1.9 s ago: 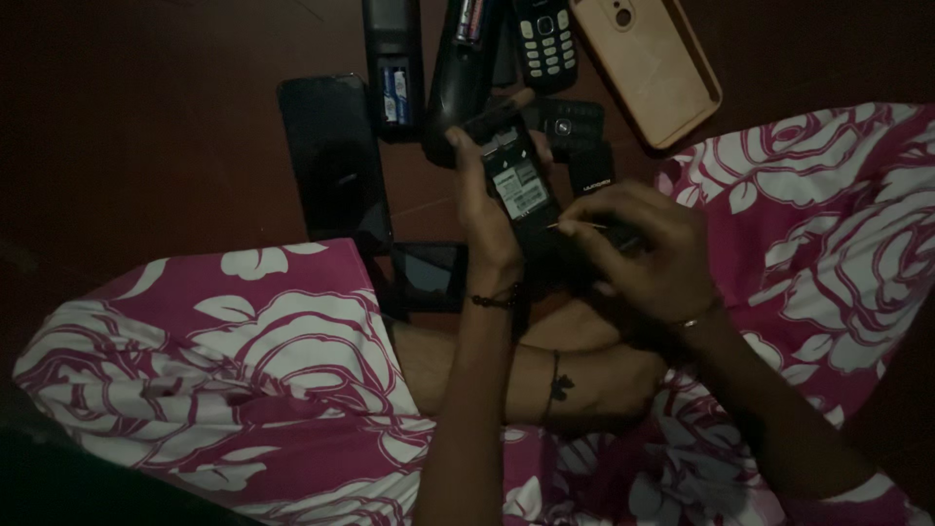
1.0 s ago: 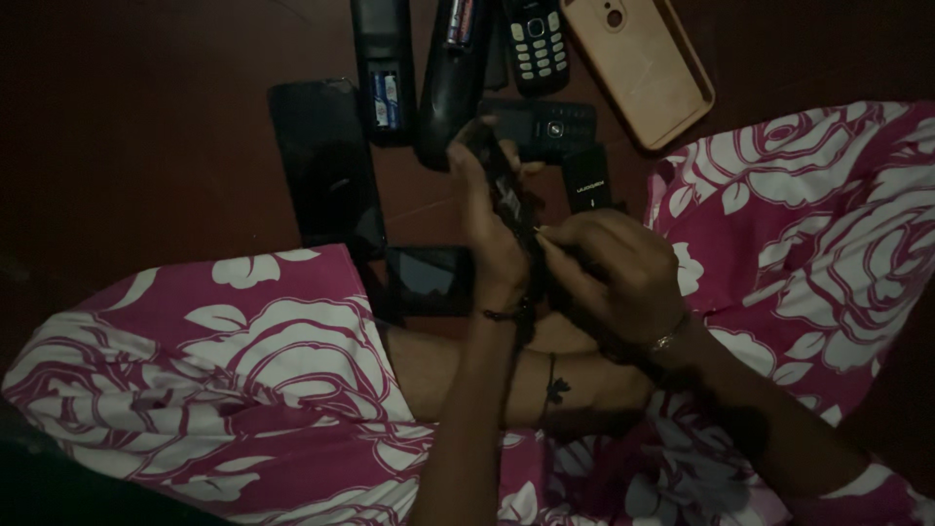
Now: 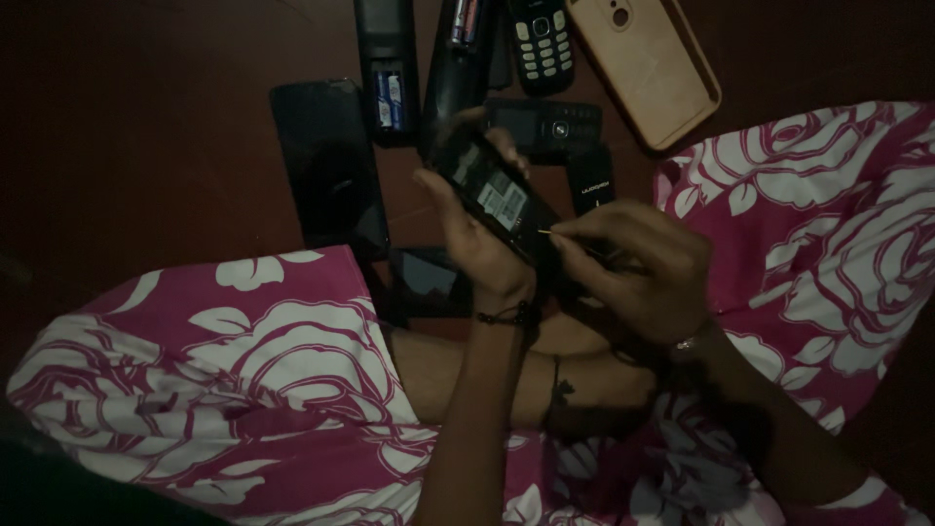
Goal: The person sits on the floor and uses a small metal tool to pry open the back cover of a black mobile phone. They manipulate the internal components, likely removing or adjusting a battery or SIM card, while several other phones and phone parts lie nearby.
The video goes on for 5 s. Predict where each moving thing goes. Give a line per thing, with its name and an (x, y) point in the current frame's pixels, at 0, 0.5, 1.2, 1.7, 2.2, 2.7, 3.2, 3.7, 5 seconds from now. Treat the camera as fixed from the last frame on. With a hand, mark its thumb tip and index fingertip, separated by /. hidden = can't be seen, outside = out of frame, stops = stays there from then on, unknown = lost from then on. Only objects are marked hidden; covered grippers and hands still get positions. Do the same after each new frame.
black mobile phone with open back: (498, 200) (510, 197) (501, 198) (502, 202) (514, 199) (512, 197) (515, 197) (539, 200) (542, 198)
thin small pry tool: (554, 232) (555, 237) (539, 229) (547, 223) (568, 209) (561, 218) (568, 225) (570, 226) (542, 231)
left hand: (417, 177)/(486, 125) (425, 168)/(509, 121) (427, 163)/(486, 119) (421, 175)/(469, 138) (435, 162)/(479, 136) (433, 164)/(487, 136) (437, 152)/(507, 129) (472, 135)/(557, 126) (473, 133)/(563, 117)
right hand: (559, 239)/(564, 224) (562, 246)/(571, 230) (553, 251)/(549, 230) (559, 244)/(558, 225) (582, 209)/(564, 207) (582, 217)/(563, 214) (565, 236)/(563, 210) (576, 219)/(573, 199) (566, 230)/(563, 217)

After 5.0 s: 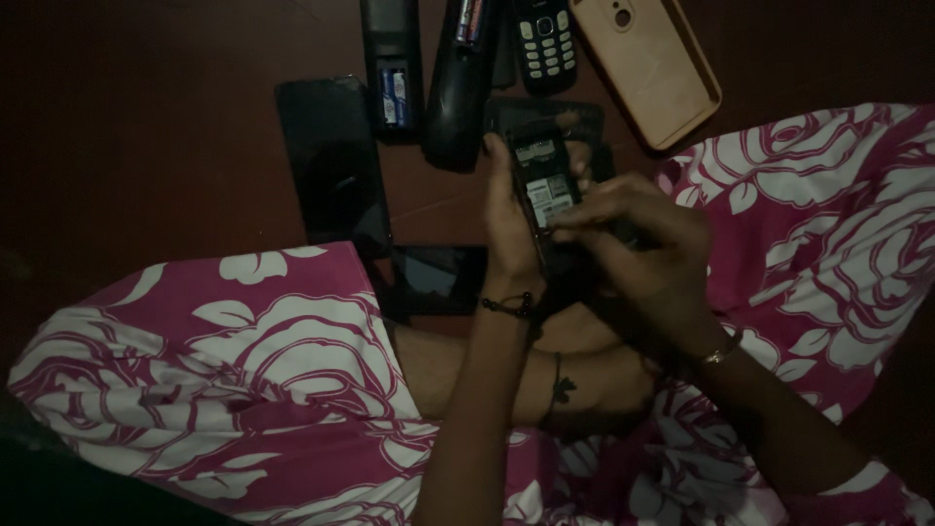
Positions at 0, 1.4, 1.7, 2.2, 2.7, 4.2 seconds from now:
black mobile phone with open back: (549, 199) (539, 196) (549, 202) (547, 218) (554, 225) (541, 199)
thin small pry tool: (549, 231) (579, 228) (562, 253) (547, 272) (558, 280) (556, 227)
left hand: (482, 135)/(571, 119) (459, 149)/(550, 107) (469, 145)/(576, 173) (466, 156)/(565, 144) (463, 159)/(563, 151) (476, 120)/(562, 108)
right hand: (574, 230)/(571, 217) (615, 239)/(602, 225) (608, 271)/(592, 252) (567, 313)/(547, 283) (573, 319)/(557, 296) (573, 233)/(578, 221)

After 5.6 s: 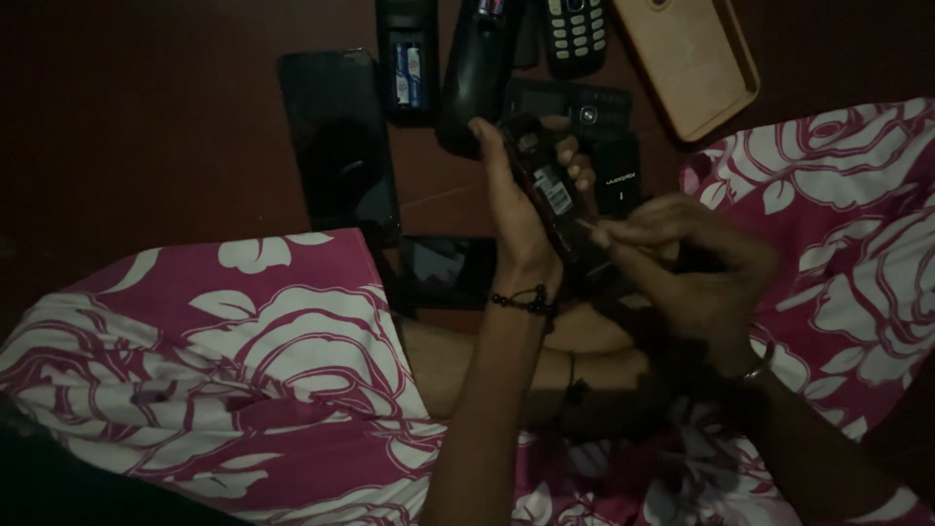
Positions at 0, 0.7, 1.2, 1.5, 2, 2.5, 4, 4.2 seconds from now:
black mobile phone with open back: (552, 193) (551, 189) (561, 189) (545, 187) (530, 184) stops
thin small pry tool: (589, 225) (562, 237) (560, 210) (581, 241) (566, 249) (558, 244) stops
left hand: (464, 125)/(562, 129) (474, 122)/(557, 127) (484, 117)/(576, 136) (459, 121)/(554, 124) (448, 125)/(530, 125) (450, 131)/(531, 126) (445, 130)/(539, 123) (441, 133)/(534, 121)
right hand: (602, 238)/(614, 224) (571, 276)/(570, 248) (579, 243)/(578, 227) (599, 260)/(609, 250) (585, 273)/(590, 256) (577, 285)/(576, 263) (574, 279)/(571, 258) (584, 274)/(585, 257)

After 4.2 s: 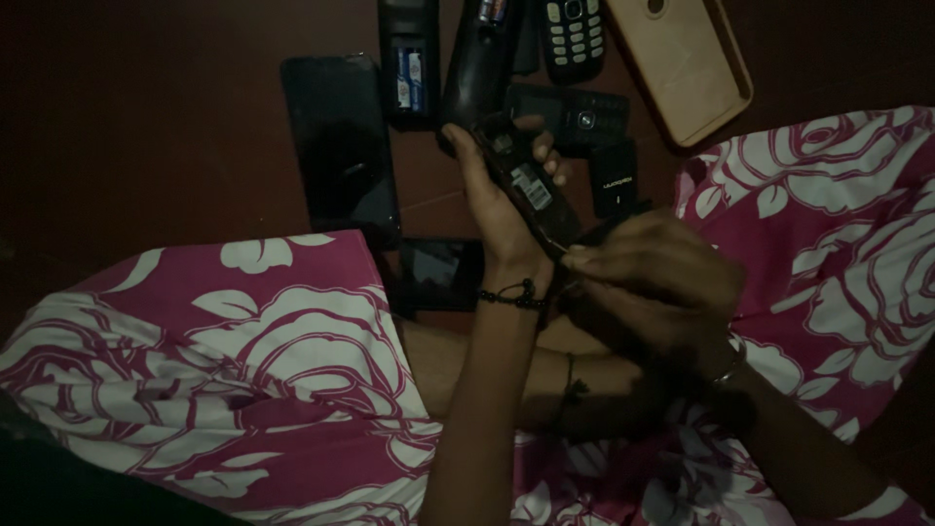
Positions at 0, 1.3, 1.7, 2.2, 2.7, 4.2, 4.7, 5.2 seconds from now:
black mobile phone with open back: (530, 187) (540, 190) (545, 190) (568, 196) (538, 189) (541, 162) (550, 163) (551, 163)
thin small pry tool: (558, 245) (557, 238) (590, 236) (589, 246) (575, 235) (637, 167) stops
left hand: (442, 134)/(535, 123) (456, 126)/(545, 123) (452, 128)/(560, 112) (497, 112)/(618, 109) (450, 139)/(545, 120) (499, 154)/(527, 128) (474, 160)/(532, 87) (481, 160)/(534, 69)
right hand: (583, 275)/(585, 258) (570, 270)/(576, 248) (607, 256)/(619, 242) (601, 264)/(609, 246) (580, 279)/(585, 261) (668, 161)/(672, 130) (648, 163)/(665, 132) (646, 179)/(662, 141)

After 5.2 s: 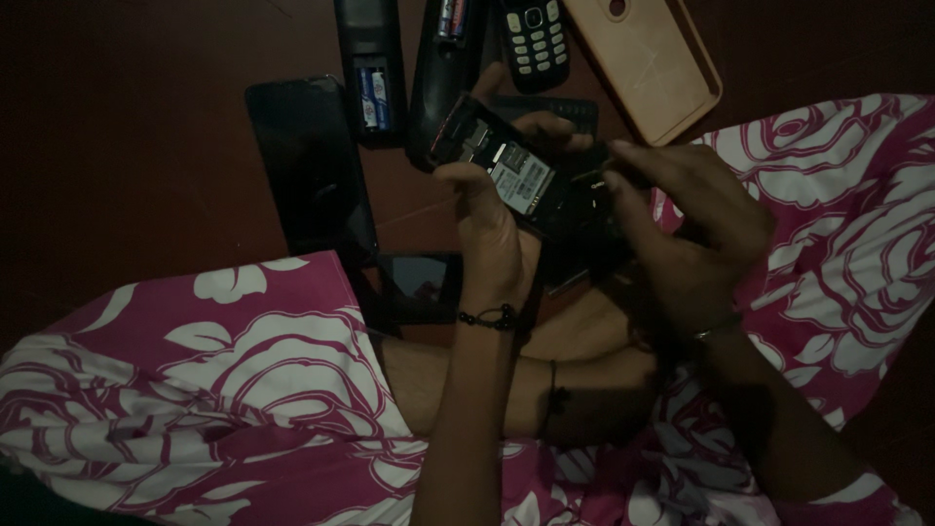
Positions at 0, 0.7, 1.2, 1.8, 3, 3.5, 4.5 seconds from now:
thin small pry tool: (596, 172) (595, 165) (580, 184) (604, 179) (620, 161) (565, 212) (575, 189)
left hand: (442, 176)/(497, 80) (448, 164)/(512, 84) (433, 167)/(513, 76) (418, 164)/(500, 77) (422, 181)/(486, 85) (431, 184)/(488, 81) (564, 179)/(513, 108)
right hand: (613, 185)/(625, 147) (595, 170)/(598, 115) (594, 167)/(588, 159) (637, 168)/(636, 165) (635, 179)/(645, 173) (574, 254)/(570, 242) (599, 200)/(596, 182)

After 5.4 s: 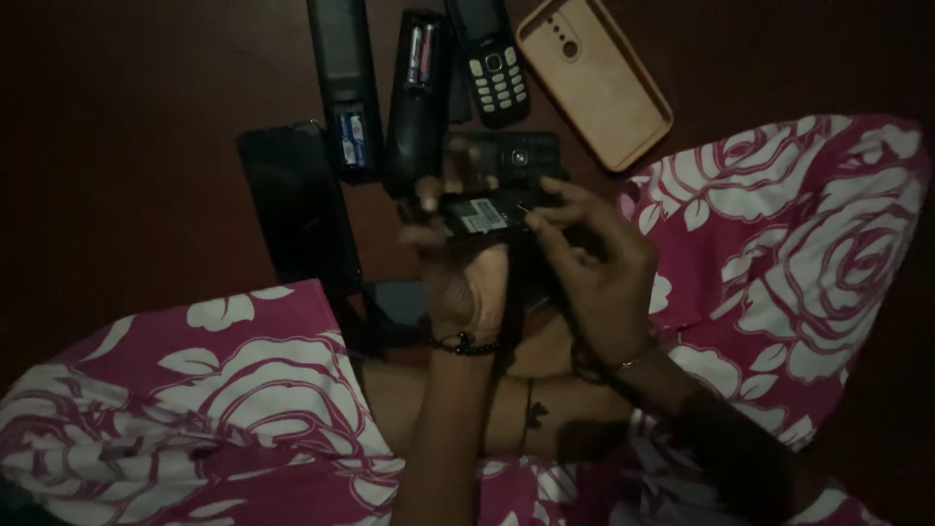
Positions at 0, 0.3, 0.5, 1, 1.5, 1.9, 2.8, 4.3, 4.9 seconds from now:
black mobile phone with open back: (479, 215) (536, 229) (538, 230) (535, 225) (523, 223) (531, 219) (534, 218) (528, 212) (524, 216)
thin small pry tool: (526, 210) (572, 186) (563, 190) (555, 197) (545, 195) (552, 191) (573, 180) (553, 184) (549, 186)
left hand: (405, 230)/(433, 196) (481, 216)/(521, 199) (538, 237)/(539, 200) (539, 229)/(526, 199) (521, 228)/(511, 195) (526, 225)/(521, 192) (531, 217)/(529, 186) (527, 212)/(524, 181) (520, 211)/(512, 178)
right hand: (538, 223)/(544, 214) (586, 198)/(587, 180) (579, 199)/(582, 180) (588, 219)/(568, 188) (581, 218)/(556, 191) (564, 197)/(568, 185) (574, 175)/(565, 162) (579, 195)/(567, 175) (583, 211)/(564, 181)

